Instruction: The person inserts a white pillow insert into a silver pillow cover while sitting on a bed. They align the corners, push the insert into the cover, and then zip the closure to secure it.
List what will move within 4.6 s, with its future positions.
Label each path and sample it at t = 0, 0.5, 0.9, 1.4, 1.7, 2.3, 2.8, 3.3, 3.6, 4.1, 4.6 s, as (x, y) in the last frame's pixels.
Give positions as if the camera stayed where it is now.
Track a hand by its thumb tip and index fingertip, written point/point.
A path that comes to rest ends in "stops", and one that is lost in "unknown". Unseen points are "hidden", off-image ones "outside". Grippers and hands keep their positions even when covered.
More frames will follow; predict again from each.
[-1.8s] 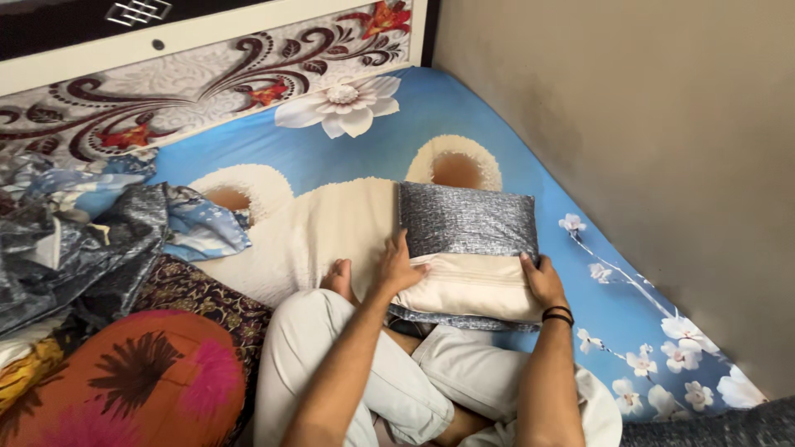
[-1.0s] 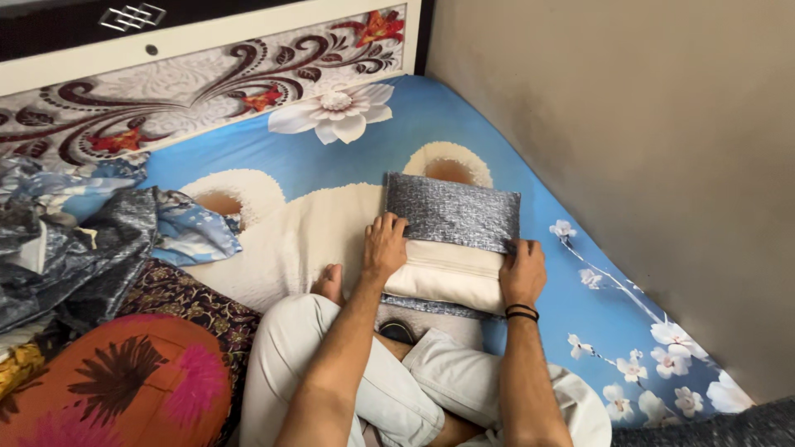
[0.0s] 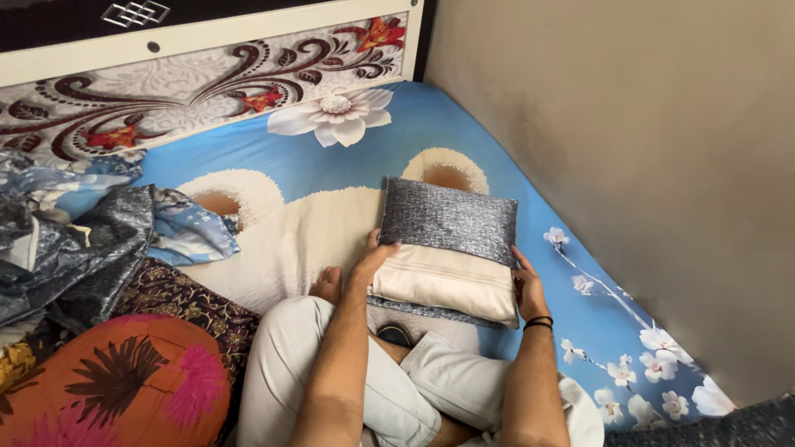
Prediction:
silver pillow cover: (448, 221) (451, 214) (448, 220) (448, 218) (450, 229) (459, 261) (448, 250) (463, 229) (475, 248) (459, 233) (468, 231)
white pillow insert: (445, 283) (446, 276) (445, 277) (437, 278) (438, 297) (443, 339) (442, 317) (450, 304) (440, 295) (423, 279) (439, 281)
left hand: (398, 245)/(382, 229) (395, 238)/(381, 228) (391, 246)/(376, 229) (401, 242)/(406, 235) (400, 263)/(408, 250) (397, 313)/(405, 312) (404, 284)/(380, 238) (402, 264)/(396, 240) (387, 256)/(387, 231) (413, 206)/(396, 175) (410, 235)/(399, 201)
right hand: (512, 275)/(512, 249) (507, 267)/(516, 264) (508, 267)/(521, 256) (482, 255)/(478, 250) (480, 277)/(481, 271) (488, 327)/(489, 324) (503, 294)/(530, 269) (519, 273)/(528, 258) (513, 283)/(532, 264) (522, 241)/(545, 228) (511, 247)/(544, 221)

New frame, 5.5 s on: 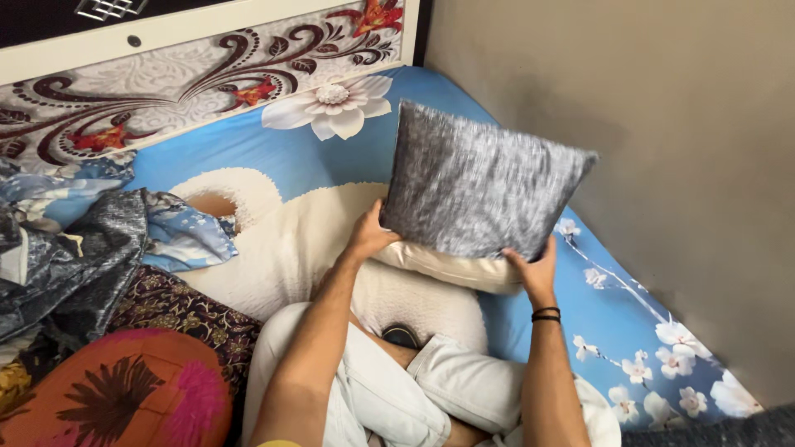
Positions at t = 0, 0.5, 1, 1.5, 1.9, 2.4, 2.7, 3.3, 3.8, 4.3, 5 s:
silver pillow cover: (478, 186) (456, 196) (457, 199) (459, 194) (458, 198) (463, 200) (456, 202) (457, 214) (455, 206) stops
white pillow insert: (450, 267) (449, 258) (449, 256) (443, 254) (440, 261) (432, 267) (435, 266) (446, 281) (445, 262) (445, 270) (445, 276)
left hand: (401, 233)/(389, 199) (409, 236)/(380, 200) (406, 226)/(381, 212) (424, 214)/(424, 215) (426, 224)/(434, 218) (409, 227)/(421, 195) (382, 227)/(383, 204) (378, 244)/(378, 215) (399, 237)/(378, 214) (383, 241)/(367, 207) (427, 244)/(428, 243)
right hand: (506, 248)/(535, 226) (499, 259)/(521, 229) (497, 257)/(524, 248) (468, 232)/(470, 224) (455, 237)/(459, 222) (441, 237)/(443, 233) (474, 234)/(473, 224) (520, 270)/(530, 256) (507, 266)/(525, 254) (507, 270)/(531, 250) (466, 208)/(471, 211)

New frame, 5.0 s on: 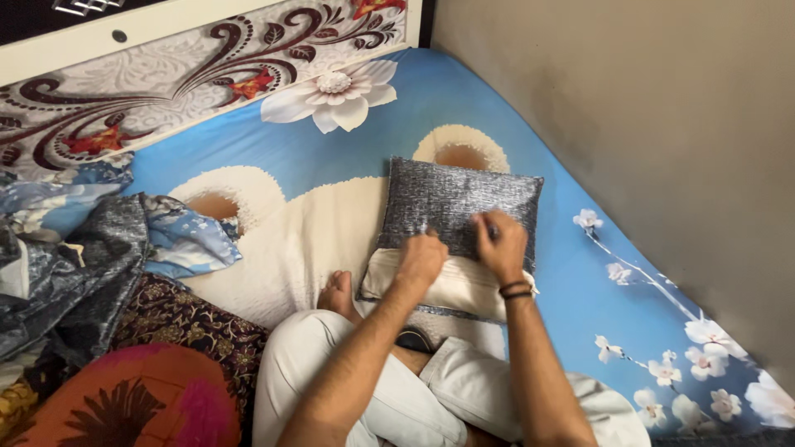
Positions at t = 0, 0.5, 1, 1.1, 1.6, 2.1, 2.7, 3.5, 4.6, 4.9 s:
silver pillow cover: (460, 211) (464, 220) (459, 226) (458, 231) (461, 229) (464, 209) (473, 208) (475, 197) (482, 202) (479, 205)
white pillow insert: (453, 284) (446, 294) (449, 298) (448, 305) (454, 299) (455, 273) (470, 275) (495, 258) (506, 265) (502, 268)
left hand: (434, 250)/(435, 248) (447, 213)/(452, 197) (416, 211)/(408, 189) (413, 217)/(405, 193) (416, 242)/(384, 216) (409, 235)/(381, 227) (396, 272)/(389, 243) (434, 235)/(436, 231) (431, 257)/(436, 240) (430, 258)/(432, 244)
right hand: (475, 215)/(480, 218) (454, 212)/(458, 189) (495, 217)/(504, 200) (504, 224)/(516, 208) (526, 262)/(531, 263) (514, 261)/(526, 262) (448, 320)/(443, 307) (449, 289)/(456, 268) (458, 272)/(465, 259) (434, 288)/(444, 282)

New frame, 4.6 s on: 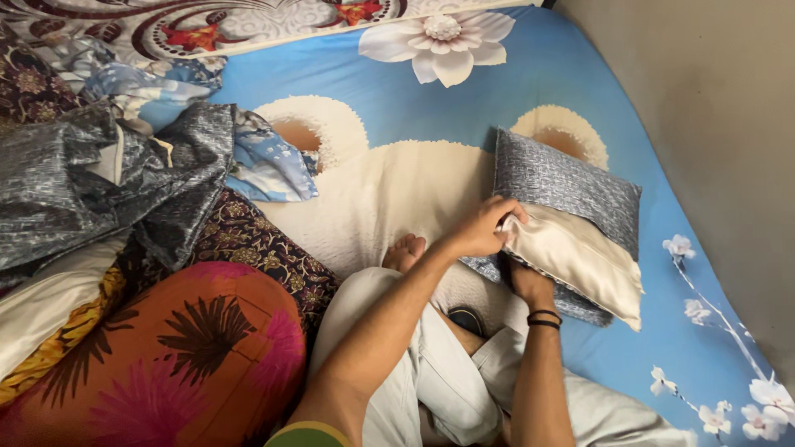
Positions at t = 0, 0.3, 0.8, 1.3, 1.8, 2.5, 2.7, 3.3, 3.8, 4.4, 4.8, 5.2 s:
silver pillow cover: (566, 189) (566, 192) (568, 198) (565, 202) (557, 205) (556, 215) (555, 210) (560, 214) (539, 196) (547, 193) (559, 196) (553, 194)
white pillow insert: (574, 258) (572, 261) (575, 264) (576, 268) (580, 275) (585, 283) (589, 277) (592, 280) (538, 257) (534, 239) stops
left hand: (507, 234)/(520, 218) (503, 234)/(512, 221) (505, 220)/(509, 218) (506, 220)/(510, 219) (496, 246)/(509, 247) (512, 257)/(513, 257) (514, 261)/(509, 254) (534, 270)/(521, 268) (490, 236)/(479, 233) (493, 244)/(482, 241) (498, 243)/(485, 241) (490, 264)/(483, 256)
right hand: (511, 252)/(517, 240) (489, 263)/(498, 259) (494, 272)/(493, 258) (504, 268)/(508, 252) (518, 278)/(539, 240) (507, 288)/(515, 281) (516, 281)/(520, 281) (531, 305)/(534, 279) (528, 290)/(535, 272) (533, 259)/(530, 247) (525, 257)/(529, 241) (530, 261)/(530, 246)

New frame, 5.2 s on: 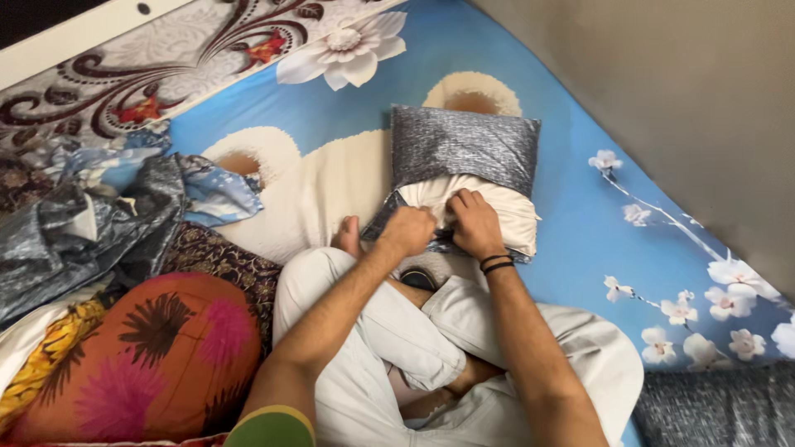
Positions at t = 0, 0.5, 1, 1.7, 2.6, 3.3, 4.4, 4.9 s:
silver pillow cover: (463, 154) (442, 151) (439, 150) (433, 150) (434, 149) (437, 159) (440, 161) (449, 160)
white pillow insert: (462, 199) (440, 196) (440, 193) (443, 195) (440, 190) (415, 188) (400, 183) (402, 179)
left hand: (432, 235)/(425, 230) (442, 235)/(440, 233) (440, 229)/(435, 225) (453, 247)/(449, 234) (486, 258)/(480, 239) (472, 205)/(474, 202) (468, 216)/(473, 206) (462, 222)/(483, 200)
right hand: (458, 222)/(450, 207) (447, 218)/(440, 196) (448, 217)/(451, 194) (491, 219)/(501, 186) (483, 207)/(491, 183) (482, 211)/(492, 204) (478, 246)/(470, 227) (474, 231)/(471, 224)

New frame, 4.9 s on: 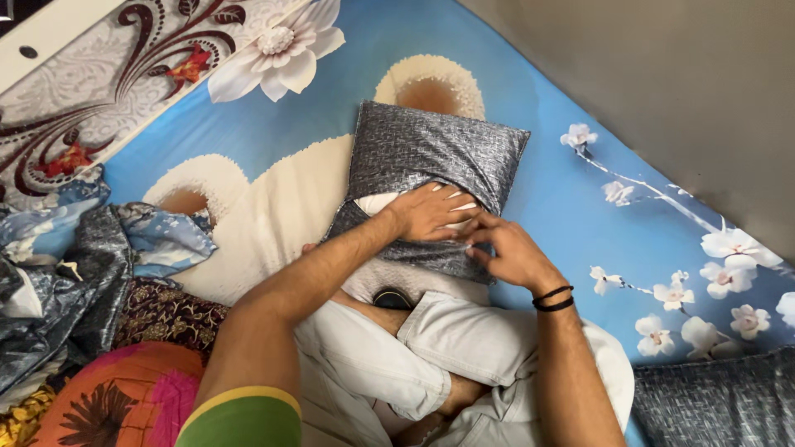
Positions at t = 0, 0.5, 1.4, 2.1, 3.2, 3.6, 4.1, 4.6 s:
silver pillow cover: (429, 171) (426, 168) (428, 185) (426, 181) (427, 201) (416, 201) (431, 196) (454, 190)
white pillow insert: (379, 202) (446, 204) (443, 204) (440, 195) (407, 207) (395, 201) (412, 175) (437, 162)
left hand: (456, 235)/(476, 206) (454, 215)/(473, 199) (382, 201)/(365, 197) (388, 176)/(376, 173) (383, 185)/(395, 182) (400, 226)/(379, 197) (407, 217)/(401, 208) (406, 203)/(400, 194)
right hand: (469, 253)/(465, 243) (463, 221)/(470, 210) (467, 232)/(487, 218) (459, 255)/(468, 216) (386, 278)/(392, 233) (412, 248)/(391, 238) (420, 252)/(409, 243) (434, 232)/(429, 222)

